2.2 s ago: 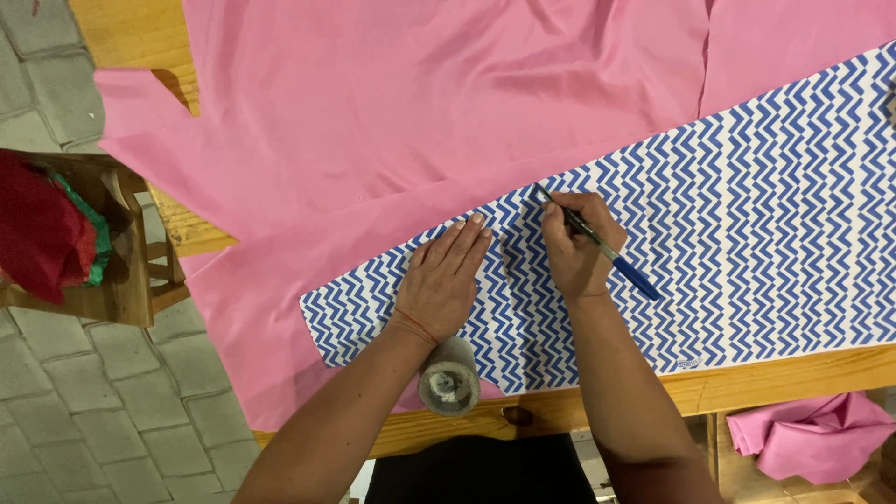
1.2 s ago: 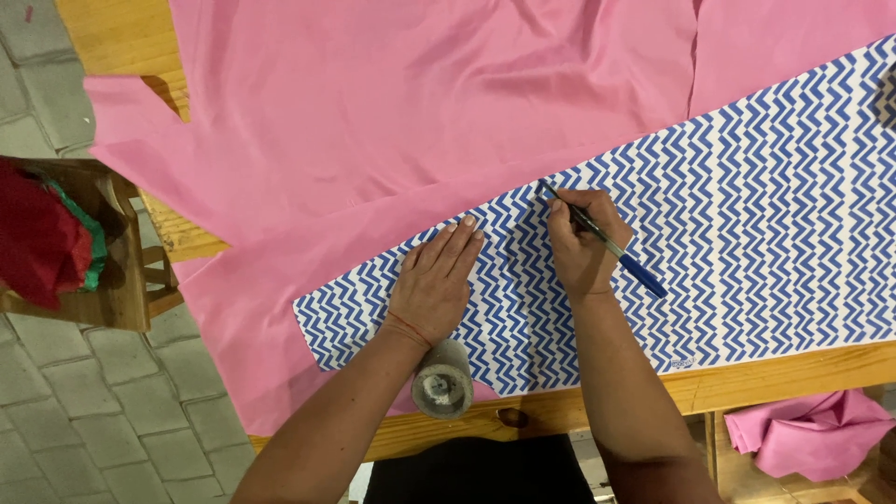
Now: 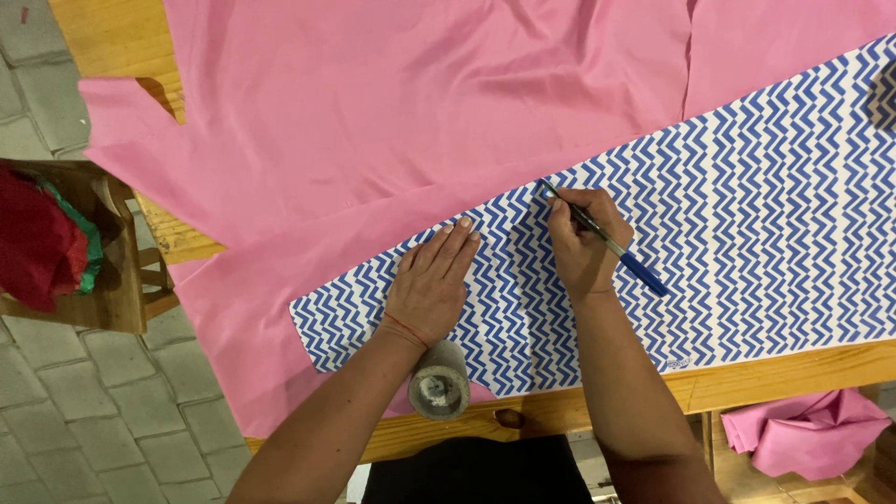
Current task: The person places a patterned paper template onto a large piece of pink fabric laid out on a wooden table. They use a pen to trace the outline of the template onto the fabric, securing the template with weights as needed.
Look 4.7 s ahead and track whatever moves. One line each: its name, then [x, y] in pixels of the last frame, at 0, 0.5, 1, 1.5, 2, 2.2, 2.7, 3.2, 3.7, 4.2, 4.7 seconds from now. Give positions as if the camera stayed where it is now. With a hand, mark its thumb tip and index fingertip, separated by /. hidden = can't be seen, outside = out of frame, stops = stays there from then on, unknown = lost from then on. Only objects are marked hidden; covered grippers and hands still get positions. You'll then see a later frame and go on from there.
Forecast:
ballpoint pen with blue cap: [603, 237] [612, 235] [621, 234] [633, 229] [637, 229] [636, 228] [647, 224] [657, 221] [667, 217] stops
right hand: [560, 198]/[559, 192] [569, 196]/[569, 192] [579, 191]/[576, 186] [590, 186]/[588, 184] [597, 186]/[594, 183] [594, 186]/[592, 182] [608, 180]/[606, 177] [617, 175]/[615, 174] [629, 174]/[626, 171] stops

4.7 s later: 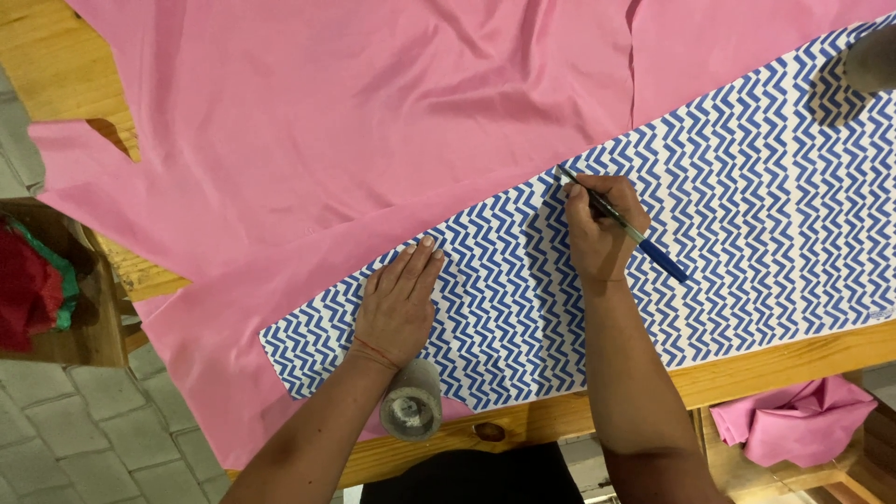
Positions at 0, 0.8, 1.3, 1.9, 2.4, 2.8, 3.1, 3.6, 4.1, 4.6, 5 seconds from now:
ballpoint pen with blue cap: [623, 224] [636, 218] [641, 216] [651, 212] [656, 211] [660, 210] [674, 218] [626, 232] [624, 235] [740, 217] [684, 196]
left hand: [425, 290]/[441, 257] [425, 291]/[440, 258] [425, 290]/[441, 258] [425, 290]/[440, 258] [425, 291]/[441, 259] [425, 291]/[441, 258] [426, 290]/[441, 258] [427, 289]/[441, 256] [610, 209]/[617, 173] [609, 205]/[624, 172] [604, 205]/[613, 173]
right hand: [580, 182]/[579, 179] [594, 174]/[591, 173] [601, 173]/[597, 173] [612, 168]/[609, 166] [621, 166]/[617, 166] [626, 163]/[622, 162] [656, 167]/[651, 152] [601, 206]/[622, 183] [610, 212]/[625, 185] [699, 187]/[685, 153] [638, 165]/[640, 160]

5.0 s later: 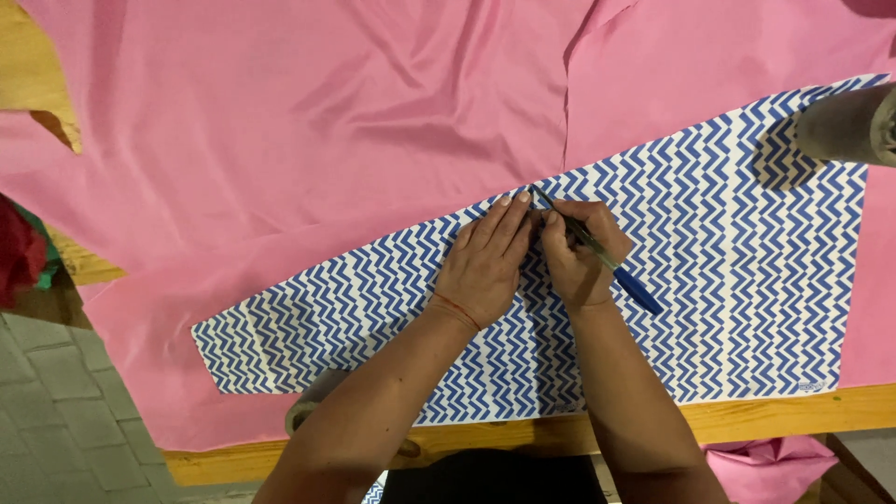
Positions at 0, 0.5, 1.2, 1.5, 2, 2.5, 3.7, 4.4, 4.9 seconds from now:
ballpoint pen with blue cap: [596, 249] [599, 248] [604, 248] [606, 249] [611, 250] [631, 242] [664, 234] [656, 235] [657, 235]
right hand: [556, 211]/[559, 206] [561, 207]/[561, 204] [570, 206]/[570, 202] [572, 206]/[572, 201] [578, 204]/[577, 202] [589, 199]/[589, 196] [624, 188]/[624, 186] [613, 192]/[611, 189] [614, 191]/[611, 190]

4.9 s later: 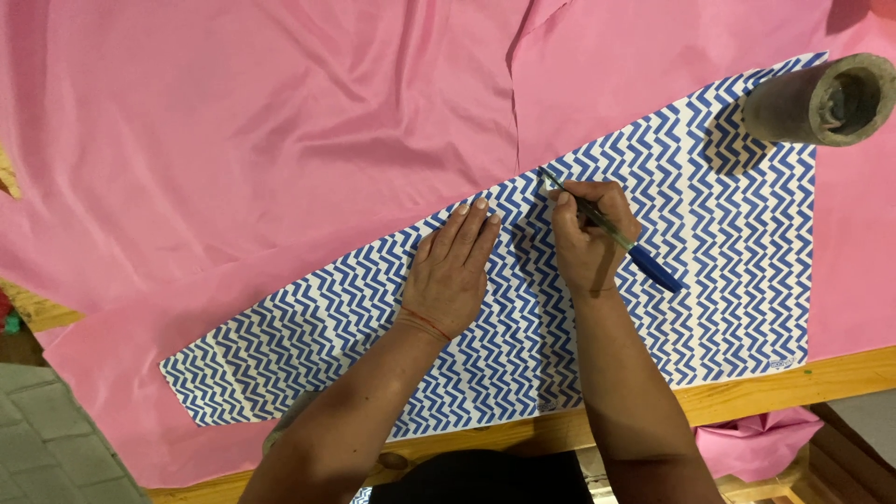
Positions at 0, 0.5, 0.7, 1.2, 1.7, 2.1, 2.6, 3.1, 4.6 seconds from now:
ballpoint pen with blue cap: [612, 230] [636, 231] [591, 234] [680, 241] [675, 242] [726, 277] [637, 218] [637, 218] [671, 208]
left hand: [479, 257]/[498, 221] [479, 259]/[499, 221] [481, 255]/[499, 219] [497, 260]/[504, 219] [600, 248]/[591, 188] [599, 247]/[590, 188] [590, 245]/[580, 198] [591, 245]/[574, 195] [590, 250]/[580, 188]
right hand: [566, 189]/[564, 188] [599, 182]/[597, 173] [573, 196]/[572, 176] [649, 224]/[677, 193] [650, 227]/[674, 197] [710, 243]/[716, 176] [593, 187]/[594, 179] [596, 184]/[597, 175] [632, 170]/[631, 165]

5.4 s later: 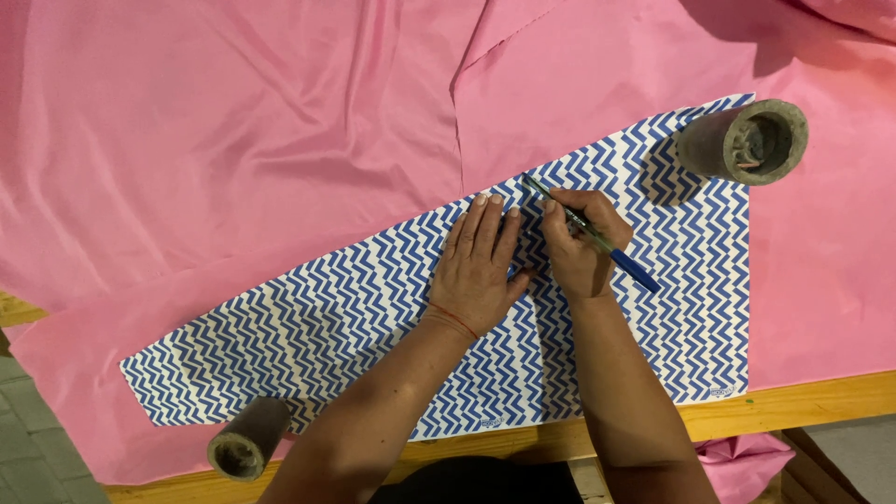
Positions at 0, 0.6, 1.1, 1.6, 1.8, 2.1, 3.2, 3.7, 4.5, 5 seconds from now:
ballpoint pen with blue cap: [592, 232] [609, 229] [615, 227] [627, 221] [629, 220] [638, 217] [653, 210] [659, 212] [676, 302] [689, 322]
right hand: [554, 193]/[553, 189] [574, 192]/[573, 189] [579, 188]/[579, 185] [596, 182]/[595, 181] [598, 179]/[597, 177] [606, 177]/[606, 174] [628, 168]/[626, 168] [634, 171]/[634, 168] [636, 299]/[671, 252] [662, 328]/[673, 282]

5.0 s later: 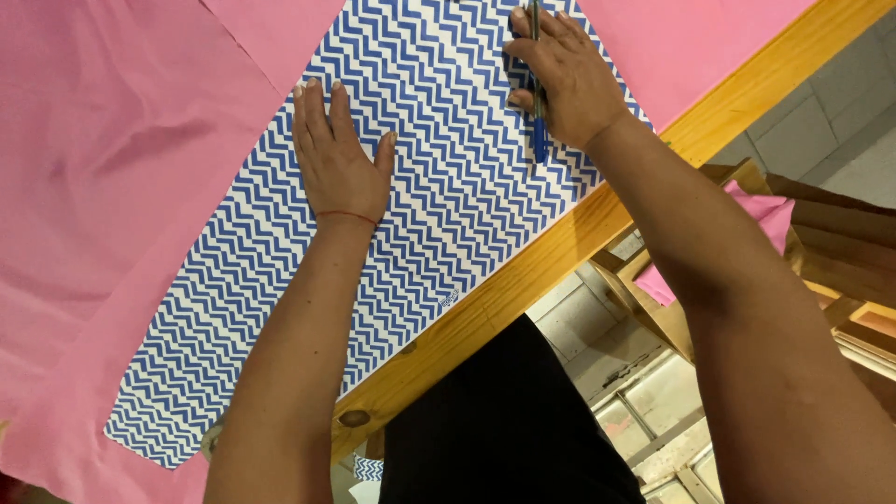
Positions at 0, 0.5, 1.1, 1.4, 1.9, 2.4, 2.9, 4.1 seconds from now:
ballpoint pen with blue cap: [538, 77] [540, 74] [542, 77] [565, 47] outside [639, 72] outside outside
gray cylindrical weight: outside outside outside outside outside [587, 85] [589, 115] [589, 115]
left hand: [389, 126]/[338, 85] [434, 59]/[412, 12] [470, 10]/outside [469, 9]/outside [468, 13]/outside [469, 15]/outside [467, 9]/outside [468, 20]/outside
right hand: [511, 95]/[508, 53] [507, 90]/[510, 40] [518, 86]/[517, 40] [527, 74]/[528, 12] outside [588, 126]/[616, 66] outside outside

